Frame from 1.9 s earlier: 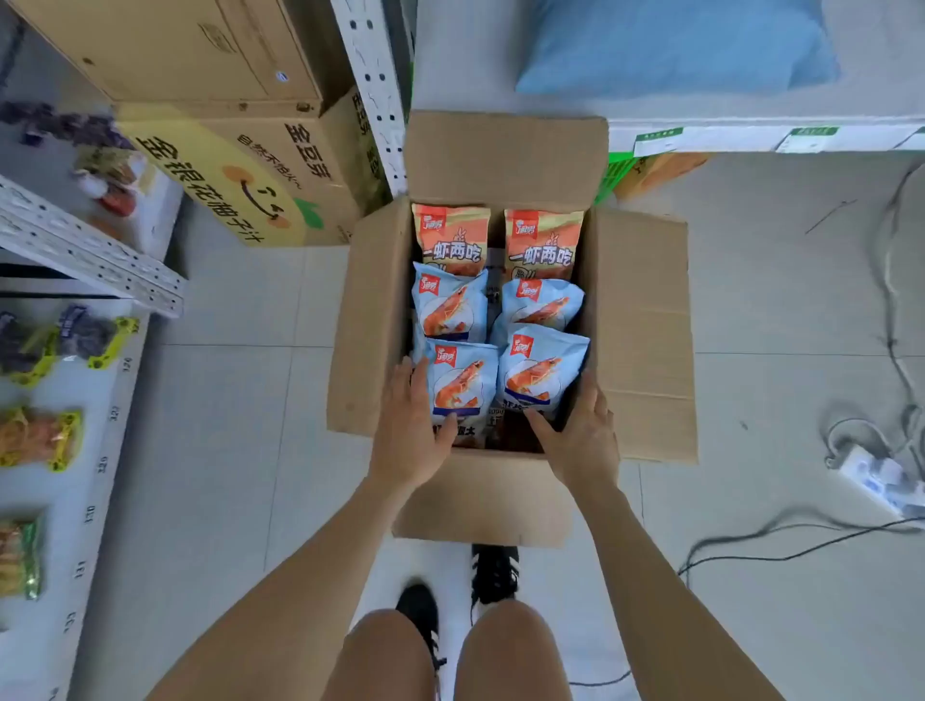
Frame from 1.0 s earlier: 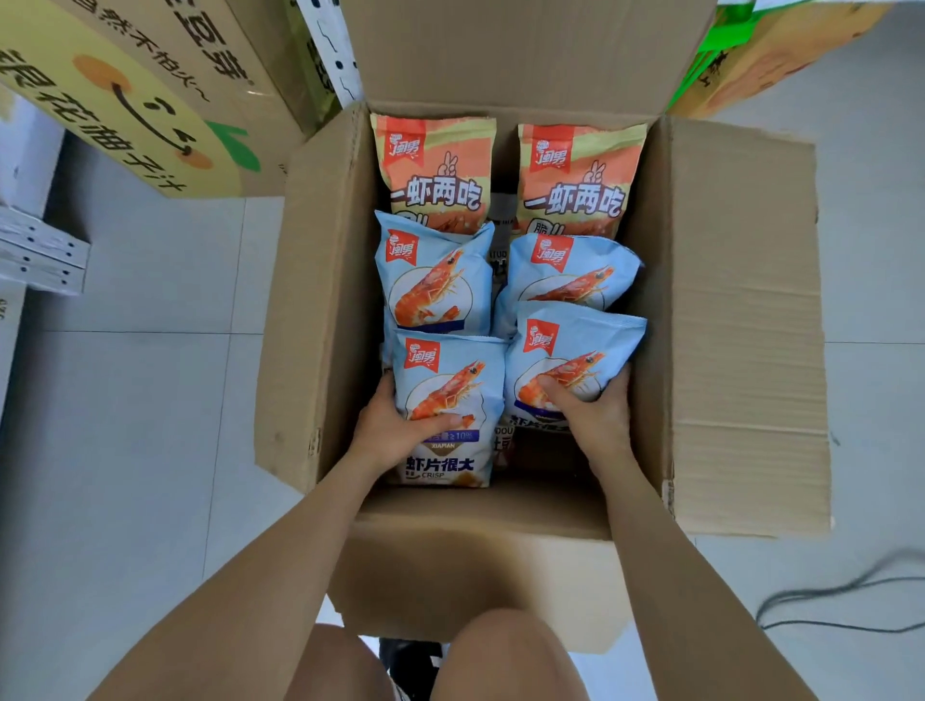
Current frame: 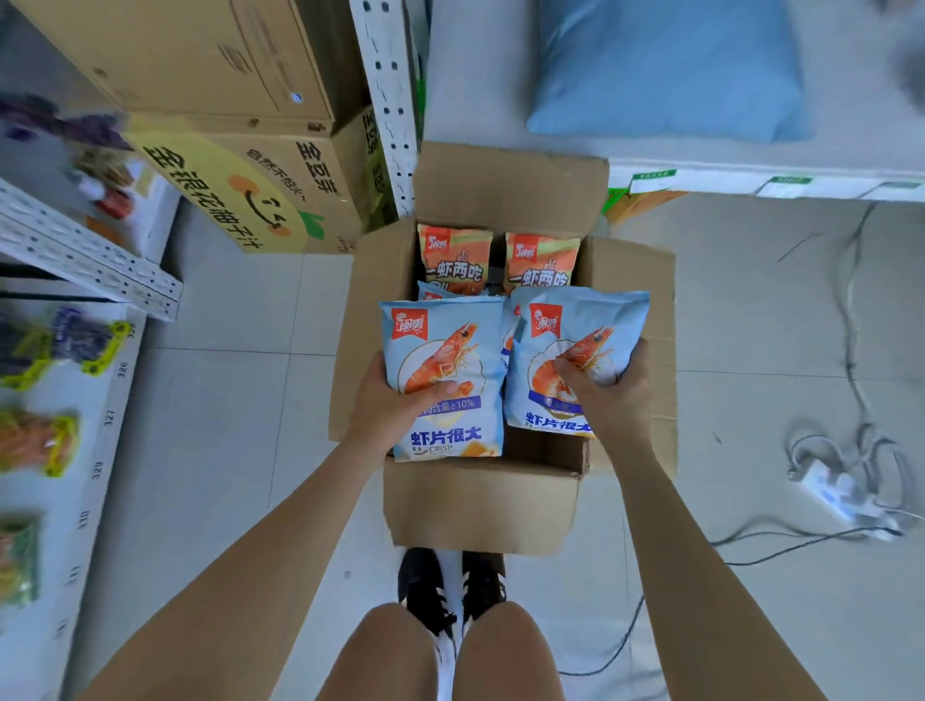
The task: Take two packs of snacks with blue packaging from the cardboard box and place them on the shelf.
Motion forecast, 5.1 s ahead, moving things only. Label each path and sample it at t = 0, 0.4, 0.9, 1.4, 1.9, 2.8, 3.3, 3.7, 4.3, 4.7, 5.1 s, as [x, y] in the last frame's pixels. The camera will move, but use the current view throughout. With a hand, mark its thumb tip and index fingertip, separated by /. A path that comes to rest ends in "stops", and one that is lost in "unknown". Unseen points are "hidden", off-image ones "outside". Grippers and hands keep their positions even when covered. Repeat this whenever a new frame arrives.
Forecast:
blue shrimp chip bag: [445, 376] [349, 377] hidden hidden hidden hidden hidden hidden hidden hidden hidden
blue shrimp chip bag: [574, 360] [607, 309] hidden hidden hidden hidden hidden hidden hidden hidden hidden
left hand: [458, 385]/[424, 359] [378, 402]/[310, 349] unknown
right hand: [557, 363]/[601, 344] [586, 317]/[668, 265] unknown

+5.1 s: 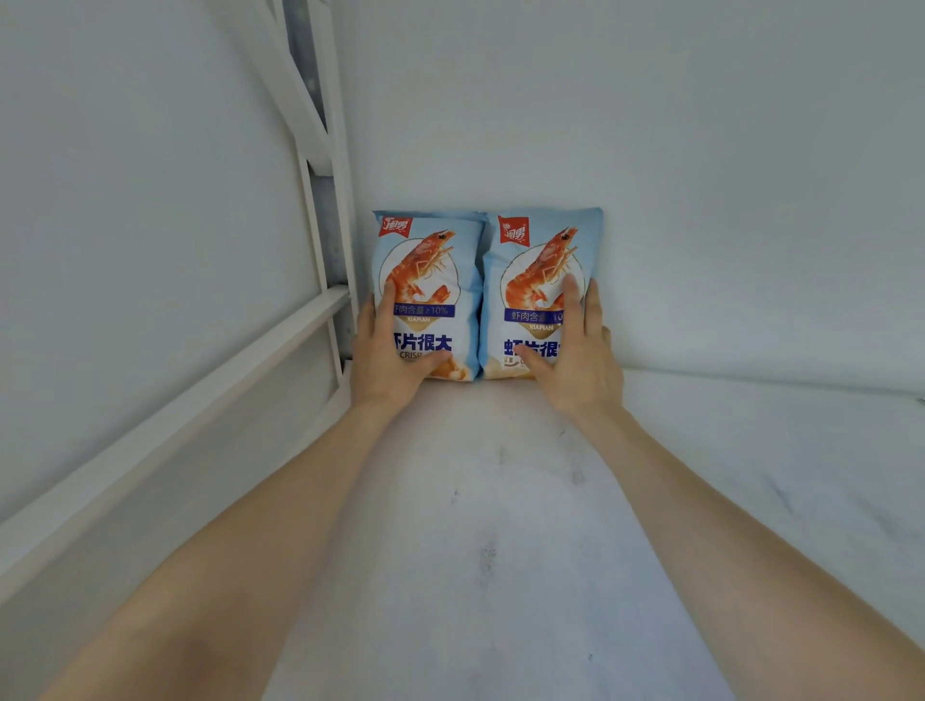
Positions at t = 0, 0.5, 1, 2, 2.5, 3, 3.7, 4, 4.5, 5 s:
left hand: [449, 350]/[385, 280] [449, 352]/[386, 285] [436, 450]/[388, 367] unknown
right hand: [516, 344]/[570, 276] [523, 350]/[571, 280] [545, 441]/[599, 341] unknown

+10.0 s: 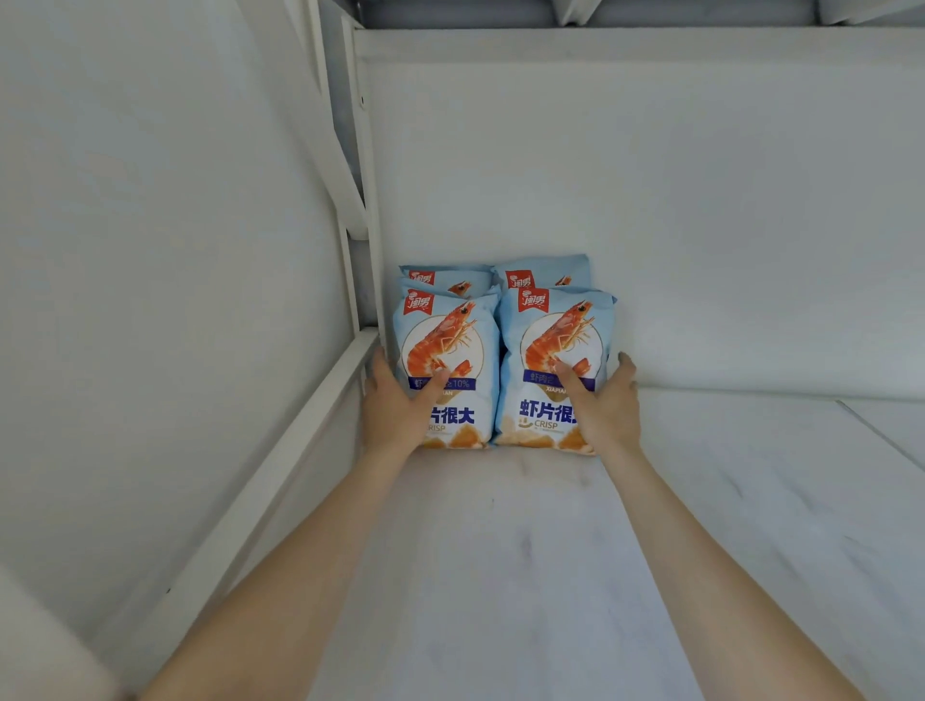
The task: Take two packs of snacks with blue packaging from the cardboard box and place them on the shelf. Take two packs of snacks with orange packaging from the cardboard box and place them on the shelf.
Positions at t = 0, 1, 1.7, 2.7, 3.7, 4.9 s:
left hand: [450, 361]/[387, 345] [480, 413]/[423, 355] [566, 625]/[512, 529] unknown
right hand: [555, 362]/[618, 355] [538, 418]/[590, 352] [682, 656]/[756, 533] unknown

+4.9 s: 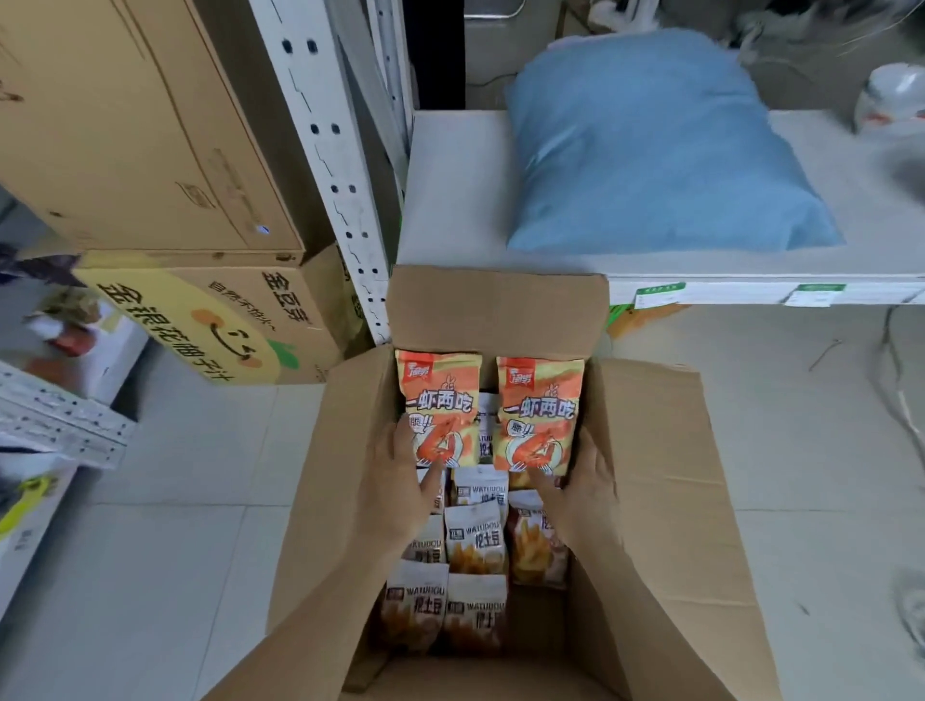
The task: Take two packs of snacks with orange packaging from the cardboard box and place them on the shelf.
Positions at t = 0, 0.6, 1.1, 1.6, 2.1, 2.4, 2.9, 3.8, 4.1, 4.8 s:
orange shrimp snack bag: [439, 408] [442, 404] [442, 414] [408, 462] hidden hidden hidden hidden hidden hidden
orange shrimp snack bag: [538, 415] [538, 410] [537, 415] [571, 441] hidden hidden hidden hidden hidden hidden
left hand: [439, 457]/[405, 416] [446, 438]/[422, 416] [451, 449]/[420, 423] [415, 520]/[373, 474] unknown
right hand: [530, 464]/[583, 428] [524, 434]/[565, 416] [525, 440]/[566, 422] [554, 492]/[619, 458] unknown

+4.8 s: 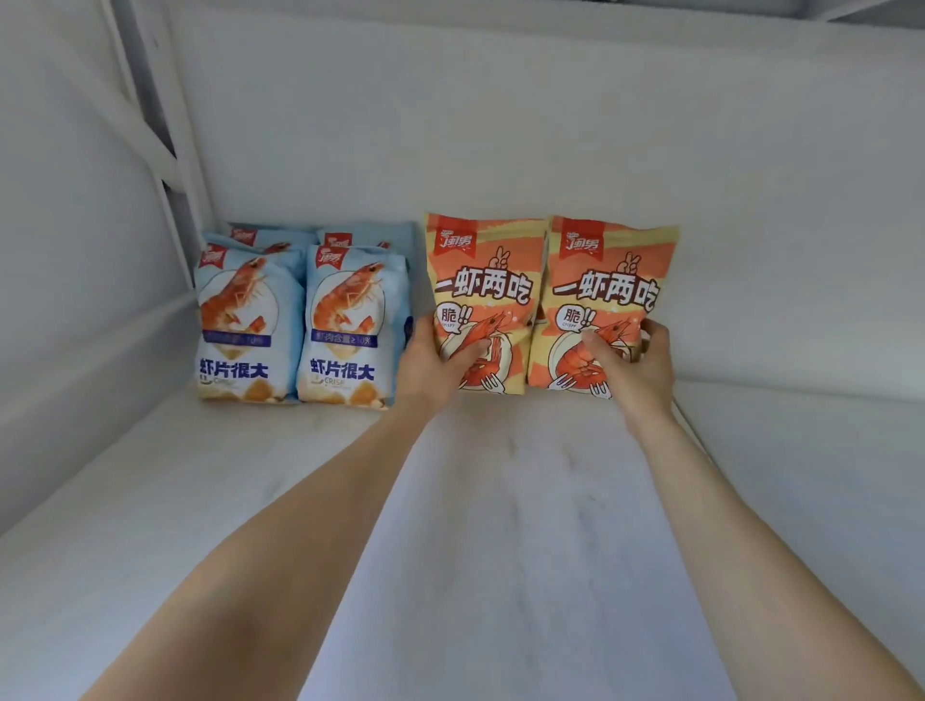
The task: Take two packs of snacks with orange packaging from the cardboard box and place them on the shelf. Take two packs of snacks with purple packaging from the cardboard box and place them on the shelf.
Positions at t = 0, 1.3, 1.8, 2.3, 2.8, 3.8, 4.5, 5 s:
orange shrimp snack bag: [601, 306] [563, 309] [563, 309] [563, 309] [563, 309] hidden hidden hidden
left hand: [485, 341]/[449, 320] [489, 335]/[460, 284] [489, 340]/[458, 285] [499, 391]/[467, 327] [459, 689]/[420, 546] unknown
right hand: [584, 335]/[625, 323] [528, 344]/[580, 290] [529, 352]/[573, 291] [551, 388]/[600, 307] outside/[739, 555] unknown

